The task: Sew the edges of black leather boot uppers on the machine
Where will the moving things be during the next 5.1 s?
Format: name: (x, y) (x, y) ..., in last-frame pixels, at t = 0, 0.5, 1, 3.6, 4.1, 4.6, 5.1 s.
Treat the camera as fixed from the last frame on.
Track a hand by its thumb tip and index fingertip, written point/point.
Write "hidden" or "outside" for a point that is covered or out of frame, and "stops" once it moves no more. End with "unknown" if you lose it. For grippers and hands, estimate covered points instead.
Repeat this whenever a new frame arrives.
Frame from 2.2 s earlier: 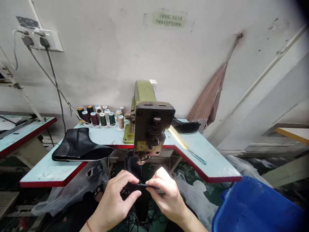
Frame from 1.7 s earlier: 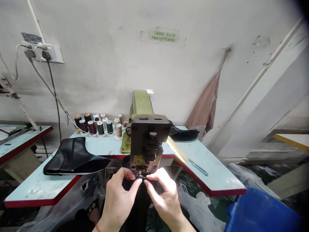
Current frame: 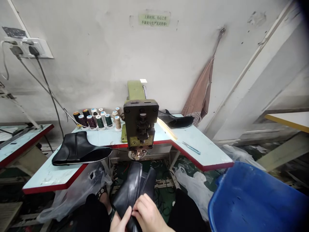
black leather boot upper: (134, 195) (143, 210) (117, 204) (73, 143) stops
black leather boot upper: hidden hidden hidden (227, 197) (154, 181) (156, 175) (147, 177)
right hand: (136, 208)/(135, 215) (151, 177)/(153, 182) (135, 180)/(133, 181) (236, 231)/outside (172, 169)/(178, 172) (169, 157)/(171, 159) (158, 156)/(160, 157)

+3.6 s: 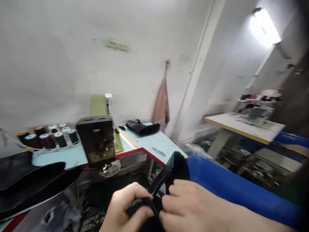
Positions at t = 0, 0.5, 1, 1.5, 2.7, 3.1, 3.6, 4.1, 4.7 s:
black leather boot upper: (167, 187) (120, 194) (121, 187) (112, 193) (94, 203) (89, 205) (90, 205) (92, 207) (99, 202)
left hand: (141, 204)/(139, 205) (106, 179)/(103, 190) (104, 175)/(100, 187) (89, 181)/(86, 190) (96, 176)/(89, 184) (84, 179)/(78, 189) (100, 176)/(93, 181) stops
right hand: (169, 213)/(171, 227) (138, 176)/(143, 178) (135, 165)/(138, 166) (124, 166)/(127, 167) (110, 171)/(106, 165) (108, 173)/(109, 171) (104, 175)/(109, 173) (103, 175)/(105, 172) (105, 172)/(108, 174)

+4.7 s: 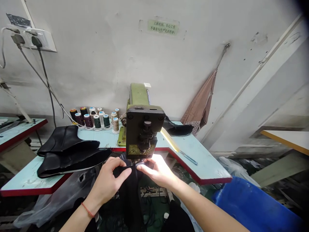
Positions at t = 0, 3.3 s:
black leather boot upper: (130, 193) outside
left hand: (131, 169)/(126, 171) (95, 222)/(94, 211)
right hand: (138, 165)/(140, 167) (132, 187)/(130, 192)

